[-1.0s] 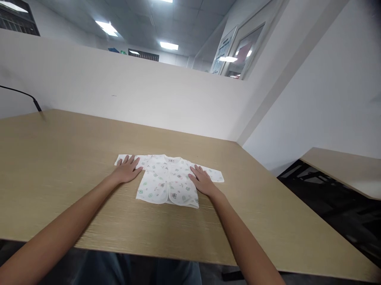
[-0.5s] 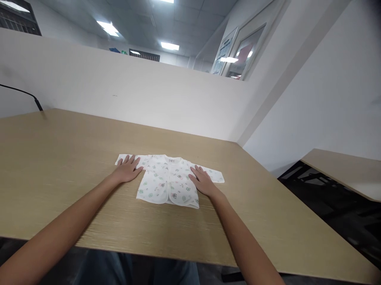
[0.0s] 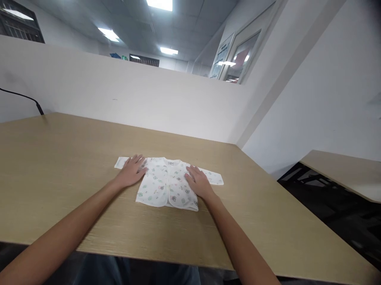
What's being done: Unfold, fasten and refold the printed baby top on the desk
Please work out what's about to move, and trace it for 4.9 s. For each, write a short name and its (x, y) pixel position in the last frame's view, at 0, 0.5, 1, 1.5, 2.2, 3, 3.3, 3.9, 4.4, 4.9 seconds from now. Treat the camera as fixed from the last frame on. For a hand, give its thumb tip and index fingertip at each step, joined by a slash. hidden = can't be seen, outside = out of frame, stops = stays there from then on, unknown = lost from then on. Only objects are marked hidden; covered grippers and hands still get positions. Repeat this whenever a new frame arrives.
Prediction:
left hand: (147, 168)/(145, 159) (166, 192)/(168, 175) (167, 192)/(168, 175) unknown
right hand: (186, 174)/(187, 168) (169, 183)/(172, 171) (169, 183)/(172, 171) (169, 183)/(171, 172) (168, 185)/(171, 173) (185, 176)/(188, 169) (197, 174)/(200, 169) (201, 170)/(199, 170) (204, 164)/(198, 173) (211, 165)/(197, 173)

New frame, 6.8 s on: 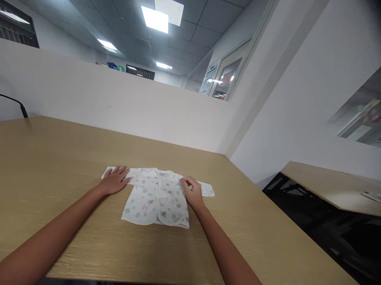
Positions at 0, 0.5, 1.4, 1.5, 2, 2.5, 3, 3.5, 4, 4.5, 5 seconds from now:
right hand: (183, 180)/(180, 182) (181, 184)/(180, 184) (183, 188)/(178, 184) (183, 187)/(178, 184) (182, 187)/(176, 184) (180, 187)/(175, 184) (174, 185)/(173, 176) (160, 199)/(163, 185) (162, 198)/(164, 184) (164, 185)/(159, 183) (165, 182)/(162, 183)

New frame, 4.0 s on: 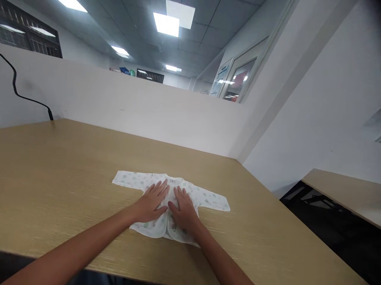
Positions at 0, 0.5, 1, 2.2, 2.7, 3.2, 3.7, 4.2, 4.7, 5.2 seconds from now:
left hand: (167, 206)/(171, 189) (167, 187)/(168, 186) (168, 188)/(168, 188) (170, 187)/(168, 192) (169, 188)/(170, 189) stops
right hand: (173, 201)/(175, 187) (175, 188)/(170, 186) (176, 185)/(174, 186) (173, 190)/(170, 189) stops

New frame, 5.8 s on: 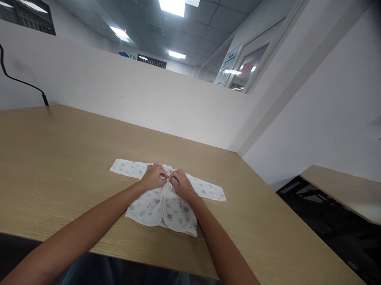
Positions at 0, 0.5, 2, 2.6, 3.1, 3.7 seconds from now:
left hand: (166, 178)/(168, 179) (166, 179)/(167, 182) (164, 180)/(169, 176) (165, 188)/(169, 188) stops
right hand: (171, 179)/(170, 181) (171, 180)/(171, 181) (177, 178)/(174, 179) (166, 197)/(174, 192) (175, 222)/(180, 222) (172, 190)/(169, 189)

